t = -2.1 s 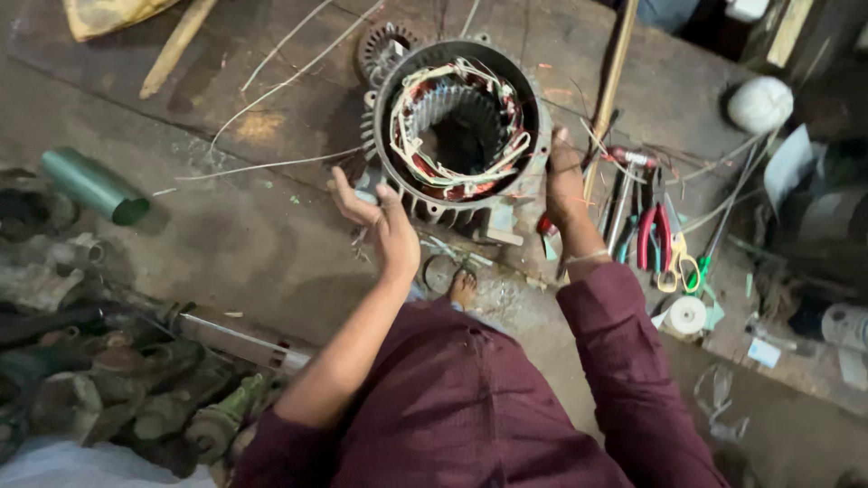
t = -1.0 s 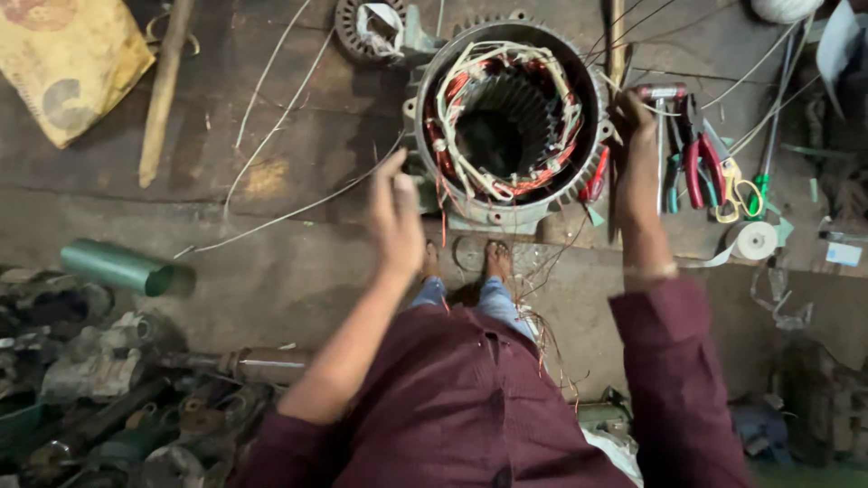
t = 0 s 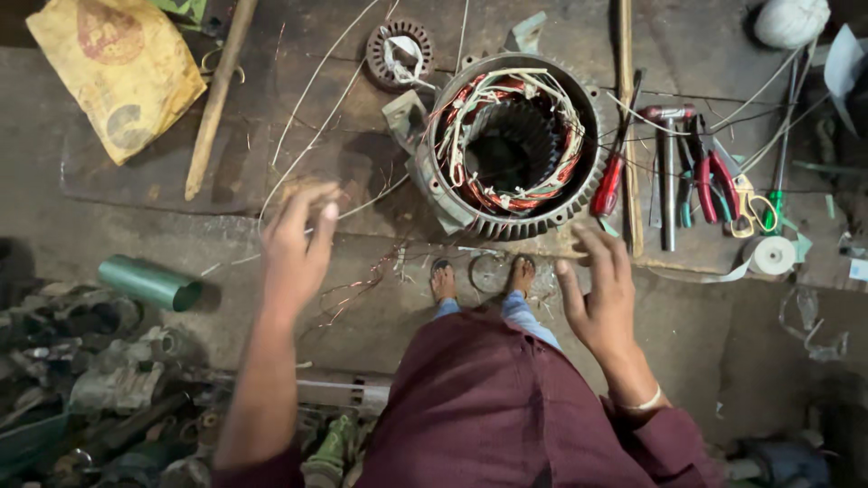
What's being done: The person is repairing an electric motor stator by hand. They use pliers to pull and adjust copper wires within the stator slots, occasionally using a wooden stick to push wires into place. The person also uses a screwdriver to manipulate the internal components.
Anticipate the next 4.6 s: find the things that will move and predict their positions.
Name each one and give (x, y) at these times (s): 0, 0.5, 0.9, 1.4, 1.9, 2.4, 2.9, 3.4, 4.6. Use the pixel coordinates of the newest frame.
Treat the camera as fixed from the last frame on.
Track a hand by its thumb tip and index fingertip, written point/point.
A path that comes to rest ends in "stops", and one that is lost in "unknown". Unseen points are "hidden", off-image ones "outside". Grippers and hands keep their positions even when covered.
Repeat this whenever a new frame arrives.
left hand: (332, 205)/(330, 185) (465, 163)/(478, 165) (291, 285)/(270, 284) (571, 210)/(564, 171) (562, 163)/(549, 157) (541, 211)/(549, 202) (554, 186)/(545, 179) (542, 177)/(538, 161) (569, 267)/(567, 246)
right hand: (561, 262)/(578, 225) (546, 252)/(543, 207) (582, 239)/(585, 204) (586, 203)/(576, 196) (581, 213)/(574, 176) (587, 218)/(566, 174) (571, 223)/(573, 184) (550, 191)/(533, 185) (582, 188)/(554, 186)

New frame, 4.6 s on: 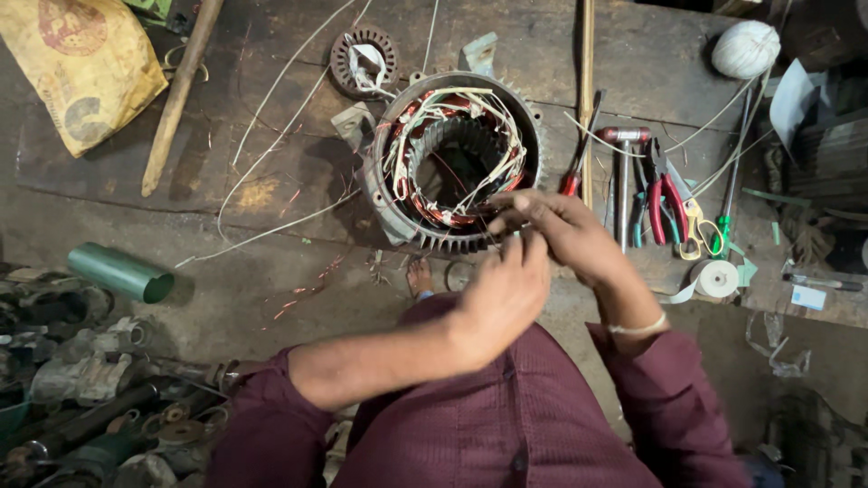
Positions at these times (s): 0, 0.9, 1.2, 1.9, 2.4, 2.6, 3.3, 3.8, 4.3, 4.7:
left hand: (514, 279)/(512, 259) (460, 218)/(465, 194) (449, 224)/(469, 207) (461, 221)/(482, 197) (467, 220)/(477, 194) (455, 221)/(469, 201) (456, 225)/(478, 200) (459, 228)/(478, 199) (472, 220)/(479, 199) (480, 201)/(475, 196)
right hand: (522, 202)/(498, 199) (554, 287)/(544, 268) (684, 251)/(625, 293) (509, 214)/(504, 169) (499, 217)/(495, 172) (503, 216)/(487, 176) (520, 220)/(486, 189) (515, 219)/(489, 188) (508, 218)/(495, 187) (505, 220)/(498, 190)

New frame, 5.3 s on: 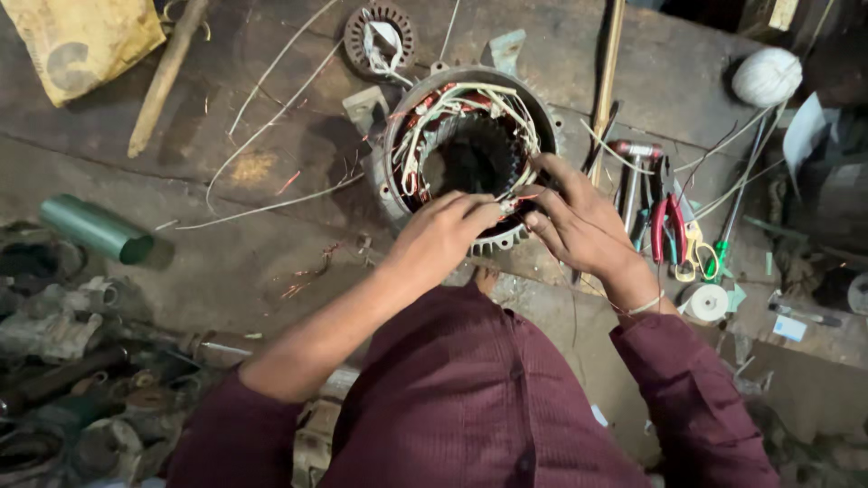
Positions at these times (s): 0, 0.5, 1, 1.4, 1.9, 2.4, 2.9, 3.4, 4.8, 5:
left hand: (482, 220)/(493, 204) (480, 228)/(487, 221) (475, 232)/(484, 215) (495, 202)/(491, 172) (482, 216)/(483, 198) (491, 214)/(478, 211) (365, 237)/(356, 213) (366, 162)/(367, 166) (387, 184)/(389, 183) (387, 182)/(385, 182)
right hand: (524, 216)/(522, 189) (524, 213)/(522, 186) (526, 208)/(520, 179) (529, 209)/(521, 179) (525, 211)/(520, 180) (518, 216)/(512, 185) (583, 215)/(579, 192) (503, 287)/(494, 270) (440, 283)/(436, 232) (425, 280)/(421, 223)

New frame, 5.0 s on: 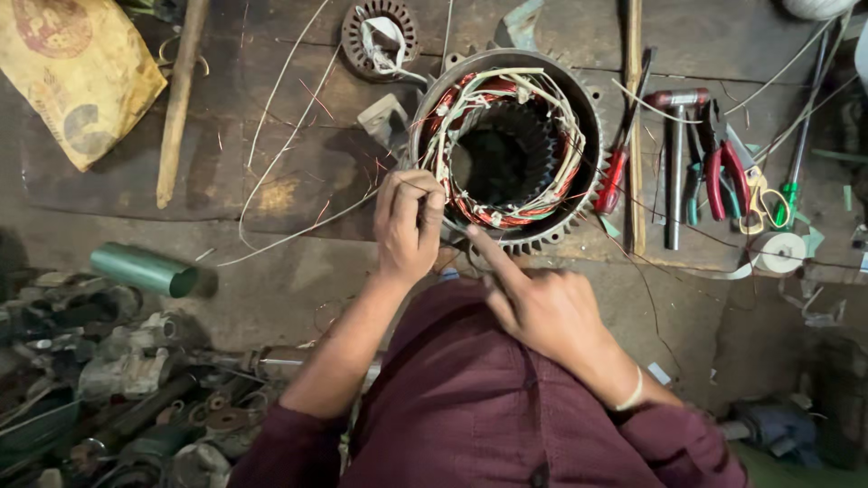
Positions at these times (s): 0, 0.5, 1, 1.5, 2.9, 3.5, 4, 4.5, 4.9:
left hand: (440, 192)/(437, 191) (440, 193)/(439, 192) (437, 189)/(435, 189) (472, 230)/(443, 227) (331, 99)/(319, 77) (364, 103)/(371, 83) (368, 194)/(346, 164) (468, 217)/(461, 213) (457, 229)/(456, 222)
right hand: (491, 284)/(479, 227) (498, 282)/(492, 222) (528, 270)/(534, 219) (603, 238)/(596, 219) (848, 276)/(819, 263) (608, 161)/(609, 108) (645, 127)/(600, 124) (540, 309)/(528, 250) (509, 280)/(499, 220)

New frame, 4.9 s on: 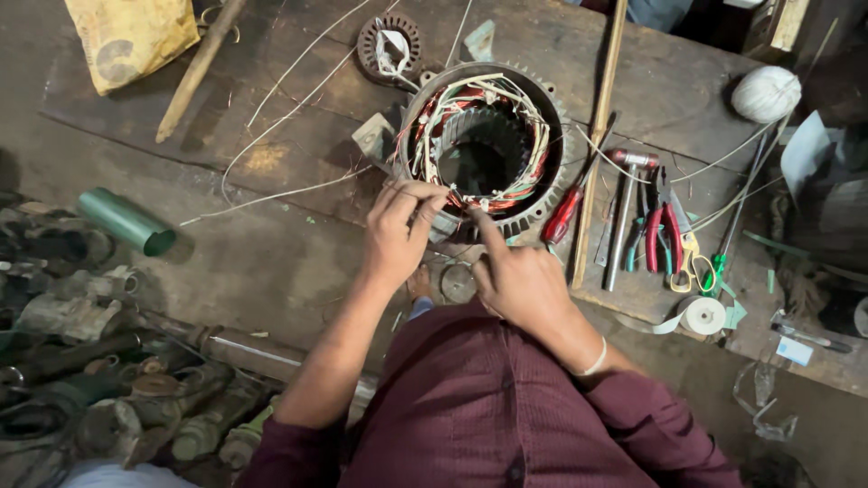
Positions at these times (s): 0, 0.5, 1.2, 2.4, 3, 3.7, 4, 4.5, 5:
left hand: (440, 195)/(440, 190) (438, 198)/(439, 194) (346, 255)/(343, 271) (519, 217)/(515, 205) (467, 251)/(463, 244) (449, 238)/(449, 231) (459, 237)/(460, 234) (472, 262)/(472, 249) (470, 260)/(472, 247)
right hand: (479, 263)/(478, 204) (541, 218)/(547, 190) (743, 305)/(748, 291) (522, 224)/(529, 220) (617, 215)/(619, 206) (700, 230)/(698, 214) (697, 234)/(703, 219) (774, 360)/(744, 319) (496, 245)/(497, 227)

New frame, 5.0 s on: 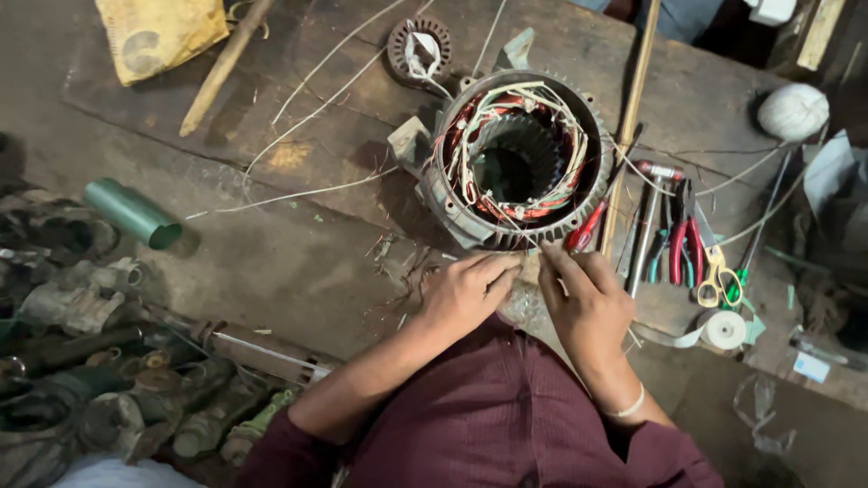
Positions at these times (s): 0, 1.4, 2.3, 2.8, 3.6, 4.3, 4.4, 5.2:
yellow-handled scissors: (715, 267) (682, 305) (635, 298) (649, 294) (615, 237) stops
long white insulation sleeve: (766, 213) (746, 217) (722, 191) (739, 217) stops
short white insulation sleeve piece: hidden hidden hidden (696, 259) (709, 276) (620, 287) (624, 288) (655, 298)
left hand: (513, 273)/(515, 260) (610, 262)/(602, 259) (622, 261)/(616, 252) (631, 278)/(628, 272) (496, 216)/(508, 211) (580, 264)/(575, 226) (581, 268)/(578, 250) (584, 285)/(576, 276)
right hand: (543, 259)/(547, 242) (679, 296)/(665, 296) (630, 330)/(628, 343) (638, 314)/(625, 316) (688, 291)/(676, 288) (569, 275)/(578, 267) (682, 310)/(674, 307) (616, 294)/(631, 283)

